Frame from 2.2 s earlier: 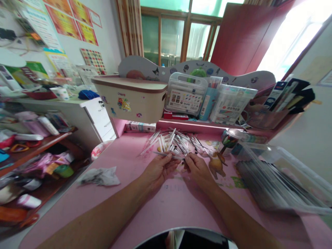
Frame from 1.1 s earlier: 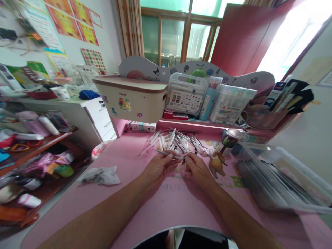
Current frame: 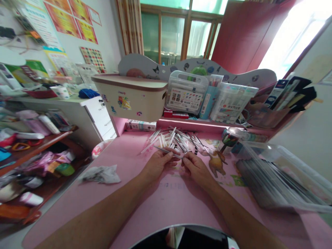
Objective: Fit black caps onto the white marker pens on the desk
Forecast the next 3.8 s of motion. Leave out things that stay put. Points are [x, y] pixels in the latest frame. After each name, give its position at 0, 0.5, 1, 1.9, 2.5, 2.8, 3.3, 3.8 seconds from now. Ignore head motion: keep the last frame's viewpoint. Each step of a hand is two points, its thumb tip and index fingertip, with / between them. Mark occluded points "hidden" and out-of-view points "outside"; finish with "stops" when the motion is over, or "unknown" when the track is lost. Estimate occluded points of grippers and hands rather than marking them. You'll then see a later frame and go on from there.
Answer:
white marker pen: [168, 152] [155, 142] [165, 148] [185, 160] [184, 161] [184, 161] [186, 159] [184, 171]
left hand: [176, 153]/[176, 153] [164, 143]/[164, 144] [169, 147]/[172, 153] [181, 172]/[185, 173] [180, 165]/[183, 173] [179, 166]/[182, 172] [181, 166]/[182, 171] [182, 176]/[184, 172]
right hand: [182, 158]/[183, 164] [175, 166]/[169, 161] [177, 167]/[171, 164] [189, 153]/[189, 154] [188, 154]/[188, 155] [187, 155]/[187, 156] [187, 158]/[187, 157] [191, 172]/[192, 173]

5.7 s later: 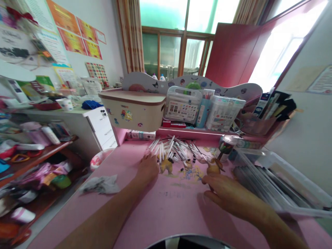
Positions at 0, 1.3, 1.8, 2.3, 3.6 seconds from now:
pile of white marker pens: [174, 149] [179, 152] [183, 154] stops
right hand: [209, 192]/[206, 191] [179, 179]/[174, 169] [182, 174]/[180, 176] [179, 182]/[175, 176] [184, 178]/[183, 182]

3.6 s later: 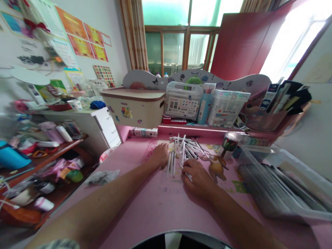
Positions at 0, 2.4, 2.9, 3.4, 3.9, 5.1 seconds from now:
left hand: [174, 152]/[173, 147] [167, 141]/[164, 137] [165, 144]/[167, 143] [165, 140]/[162, 137] [170, 141]/[170, 140] [164, 149]/[172, 147]

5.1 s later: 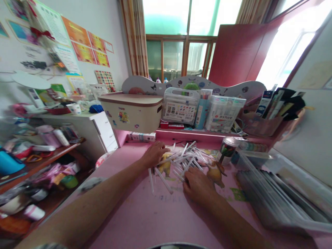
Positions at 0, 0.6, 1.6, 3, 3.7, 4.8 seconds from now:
pile of white marker pens: [183, 158] [184, 160] [185, 165] stops
left hand: [162, 154]/[170, 151] [166, 144]/[165, 140] unknown
right hand: [186, 182]/[185, 182] [186, 182]/[186, 182] [210, 162]/[209, 164] [207, 162]/[209, 161] [212, 154]/[209, 155] [208, 150]/[207, 151]

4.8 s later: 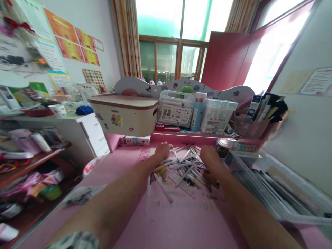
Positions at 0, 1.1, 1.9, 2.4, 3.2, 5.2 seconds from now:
pile of white marker pens: [183, 167] [183, 169] [185, 169] [184, 169] [182, 173] [181, 181]
left hand: [173, 152]/[172, 147] [168, 149]/[171, 149] [177, 147]/[175, 143] [176, 153]/[175, 148] [172, 154]/[173, 154] [183, 169]/[183, 167]
right hand: [203, 152]/[202, 153] [200, 148]/[198, 149] [206, 150]/[205, 152] [205, 157]/[204, 156] [197, 159]/[192, 159] unknown

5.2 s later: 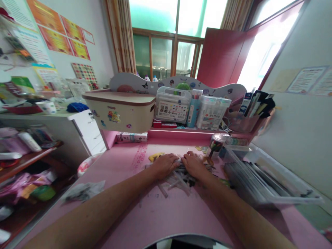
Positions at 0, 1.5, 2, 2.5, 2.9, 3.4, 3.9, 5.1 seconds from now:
white marker pen: hidden hidden hidden [155, 188] [155, 188] [155, 188] [155, 188] [138, 179]
left hand: [179, 163]/[180, 162] [152, 177]/[152, 167] [162, 182]/[162, 167] [148, 177]/[154, 168] [145, 174]/[150, 169] [146, 176]/[148, 168] [143, 178]/[145, 163] [136, 175]/[139, 172]

